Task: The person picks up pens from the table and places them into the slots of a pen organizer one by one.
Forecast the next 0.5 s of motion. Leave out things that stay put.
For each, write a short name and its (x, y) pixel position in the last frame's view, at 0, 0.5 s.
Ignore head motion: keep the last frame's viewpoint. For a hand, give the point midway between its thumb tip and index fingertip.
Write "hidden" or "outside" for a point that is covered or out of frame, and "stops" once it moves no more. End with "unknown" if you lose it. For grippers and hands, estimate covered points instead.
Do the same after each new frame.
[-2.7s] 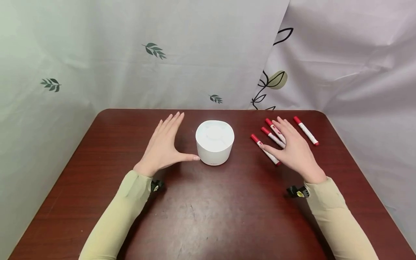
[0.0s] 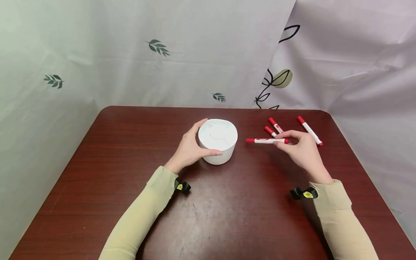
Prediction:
white marker with red cap: (267, 141) (262, 119)
right hand: (275, 141) (272, 116)

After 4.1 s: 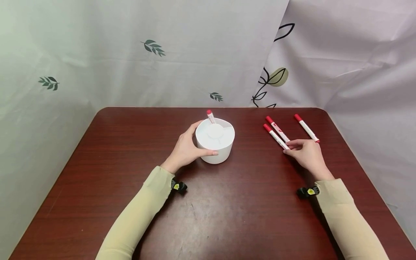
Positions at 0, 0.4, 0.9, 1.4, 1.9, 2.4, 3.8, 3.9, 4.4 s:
white marker with red cap: (278, 138) (277, 138) (279, 134) (278, 124) (272, 119) (259, 110) (229, 134) (229, 133) (212, 117)
right hand: (285, 149) (285, 148) (287, 143) (289, 132) (288, 119) (275, 100) (230, 125) (230, 124) (237, 122)

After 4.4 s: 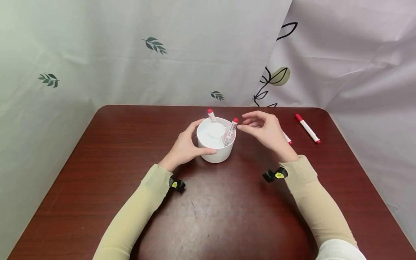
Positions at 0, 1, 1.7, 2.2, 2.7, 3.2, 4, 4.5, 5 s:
white marker with red cap: (287, 139) (287, 139) (287, 139) (287, 139) (287, 139) (278, 129) (279, 126) (276, 121) (268, 116)
right hand: (239, 122) (274, 120) (290, 113) (285, 124) (283, 133) (282, 135) (284, 133) (281, 127) (274, 123)

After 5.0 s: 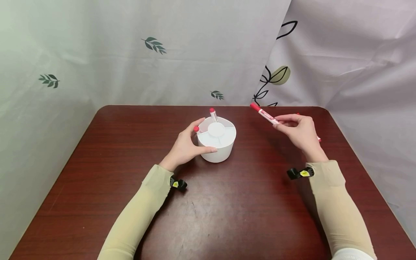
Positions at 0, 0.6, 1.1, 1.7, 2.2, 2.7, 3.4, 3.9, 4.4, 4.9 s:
white marker with red cap: (198, 130) (198, 130) (198, 130) (198, 130) (198, 130) (198, 134) (218, 145) stops
white marker with red cap: (214, 115) (214, 115) (214, 115) (214, 115) (214, 115) (212, 116) (198, 130) stops
white marker with red cap: (266, 116) (262, 115) (258, 111) (239, 128) (233, 134) (231, 131) (215, 115) stops
right hand: (274, 122) (270, 113) (267, 103) (242, 120) (231, 129) (235, 124) (268, 119) (299, 104) (313, 103) (312, 123)

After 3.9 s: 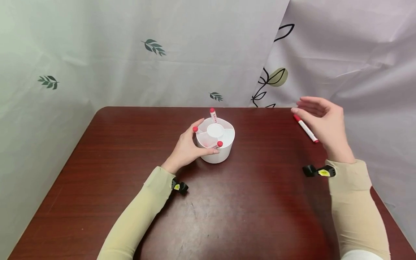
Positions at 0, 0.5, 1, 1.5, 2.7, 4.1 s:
white marker with red cap: (306, 129) (306, 129) (306, 129) (306, 126) (302, 115) (260, 113)
right hand: (297, 105) (310, 104) (310, 124) (309, 133) (308, 115) (259, 110)

